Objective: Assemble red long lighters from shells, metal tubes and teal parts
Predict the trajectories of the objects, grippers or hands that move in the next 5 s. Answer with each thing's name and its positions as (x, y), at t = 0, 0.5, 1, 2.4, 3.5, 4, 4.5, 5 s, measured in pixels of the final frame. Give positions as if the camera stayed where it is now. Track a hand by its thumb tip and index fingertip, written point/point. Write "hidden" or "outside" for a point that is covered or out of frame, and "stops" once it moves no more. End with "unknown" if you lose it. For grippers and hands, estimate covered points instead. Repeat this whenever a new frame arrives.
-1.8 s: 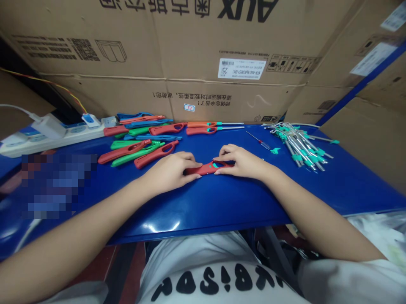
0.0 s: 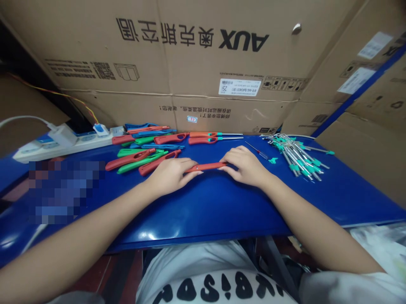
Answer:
red long lighter: (208, 166) (204, 170) (208, 170) (210, 162) (207, 172) (207, 171) (207, 175) (209, 168)
left hand: (201, 173)/(198, 170) (203, 165)/(199, 182) (206, 177)/(206, 171) (197, 168)/(199, 160) (201, 177)/(204, 168) (203, 177)/(206, 169) (203, 180)/(207, 174) (202, 176)/(205, 161)
right hand: (220, 168)/(222, 166) (216, 173)/(207, 163) (217, 171)/(210, 167) (223, 164)/(224, 163) (217, 172)/(215, 170) (216, 172)/(218, 170) (216, 175)/(218, 177) (220, 168)/(220, 168)

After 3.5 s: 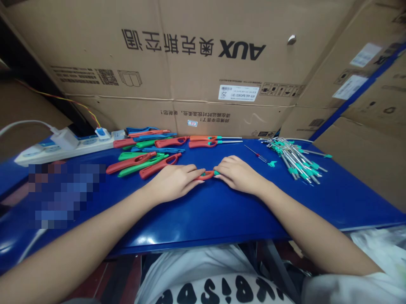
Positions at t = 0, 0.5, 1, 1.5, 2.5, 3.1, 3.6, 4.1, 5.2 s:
red long lighter: (207, 175) (207, 174) (207, 178) (209, 172) (212, 172) (211, 173) (208, 167) (201, 168) (218, 175)
small screwdriver: (259, 155) (259, 155) (259, 155) (259, 155) (259, 155) (254, 150) (197, 186) (201, 172) (225, 150)
left hand: (202, 180)/(204, 171) (203, 181)/(206, 172) (204, 184)/(207, 177) (202, 180)/(205, 164) (198, 176)/(198, 168) (191, 177)/(195, 167) (195, 175)/(194, 163) (196, 176)/(195, 164) (203, 167)/(208, 172)
right hand: (217, 176)/(216, 173) (216, 175)/(218, 173) (216, 178)/(219, 180) (220, 171)/(220, 171) (225, 174)/(230, 172) (254, 150)/(255, 151) (200, 186)/(197, 184) (205, 172)/(203, 170) (230, 141)/(227, 144)

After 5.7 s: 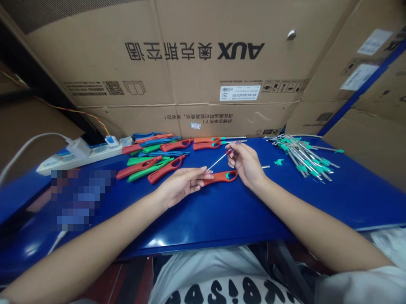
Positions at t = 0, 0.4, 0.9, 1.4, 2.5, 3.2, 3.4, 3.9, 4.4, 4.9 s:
red long lighter: (223, 177) (223, 176) (223, 177) (224, 176) (222, 177) (219, 186) stops
small screwdriver: (227, 153) (229, 153) (229, 152) (229, 152) (222, 158) (218, 165) (217, 165) (215, 168) stops
left hand: (208, 168)/(210, 172) (212, 173)/(209, 174) (214, 177)/(209, 177) (214, 178)/(210, 178) (216, 185)/(213, 187) (214, 194)/(218, 186) (216, 197)/(220, 186) (216, 197)/(219, 188) stops
right hand: (230, 144)/(229, 148) (232, 144)/(230, 148) (233, 143)/(230, 146) (231, 142)/(229, 147) (218, 163)/(214, 142) (214, 167)/(209, 149) (214, 169)/(208, 151) (212, 172)/(203, 155) (209, 174)/(201, 155) (211, 172)/(205, 161)

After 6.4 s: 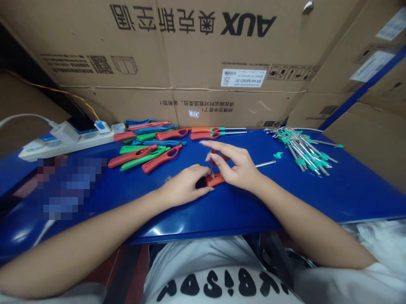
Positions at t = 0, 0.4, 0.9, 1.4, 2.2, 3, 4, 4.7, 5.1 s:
red long lighter: (217, 180) (216, 181) (219, 179) (216, 179) (216, 180) (212, 181) (215, 175) (211, 137) (209, 134)
small screwdriver: (213, 160) (212, 161) (214, 160) (214, 161) (212, 162) (212, 166) (215, 159) (275, 129) (261, 141)
left hand: (213, 188)/(213, 181) (213, 188)/(212, 182) (213, 189)/(214, 180) (212, 188)/(214, 180) (212, 189)/(212, 182) (213, 185)/(214, 179) (205, 182)/(208, 175) (199, 142)/(205, 140) (201, 129)/(206, 128)
right hand: (214, 157)/(203, 146) (212, 157)/(199, 144) (213, 155)/(205, 147) (209, 163)/(203, 156) (212, 159)/(199, 153) (209, 161)/(198, 154) (219, 152)/(209, 150) (274, 130)/(270, 129) (263, 148)/(261, 145)

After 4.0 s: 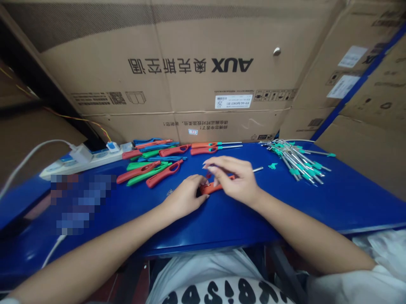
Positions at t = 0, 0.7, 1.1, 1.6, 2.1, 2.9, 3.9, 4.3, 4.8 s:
red long lighter: (214, 187) (210, 151) (209, 149) (208, 149) (211, 149) (210, 148) (210, 149) (206, 149) (206, 149)
small screwdriver: (210, 171) (268, 142) (257, 152) stops
left hand: (205, 194)/(207, 186) (199, 156)/(204, 154) (200, 144)/(205, 143) (201, 143)/(205, 143) (210, 154)/(214, 146) (206, 152)/(211, 147) (206, 152)/(209, 141) (179, 151)/(176, 146) (171, 147)/(168, 144)
right hand: (213, 165)/(205, 164) (266, 142)/(263, 142) (259, 159)/(257, 157) (256, 159)/(257, 157) stops

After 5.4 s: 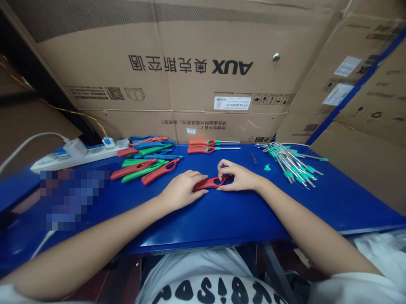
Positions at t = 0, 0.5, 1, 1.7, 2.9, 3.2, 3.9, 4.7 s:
red shell half: (210, 182) (205, 182) (213, 192) (211, 191) (208, 185) (203, 182) stops
red shell half: (210, 185) (207, 178) (208, 179) (209, 177) (207, 175) (204, 172) stops
metal tube with teal part and wires: hidden hidden hidden hidden (286, 149) (286, 140) (280, 145) (271, 152)
left hand: (205, 191)/(208, 179) (197, 189)/(200, 177) (197, 185)/(199, 174) (201, 189)/(196, 191) (199, 190)/(200, 187) (196, 187)/(195, 185) (196, 187)/(195, 185) (199, 187)/(200, 180)
right hand: (218, 190)/(221, 183) (219, 178)/(224, 177) (224, 186)/(234, 187) (260, 155)/(262, 154) (284, 152)/(286, 151) (283, 143)/(284, 142) unknown

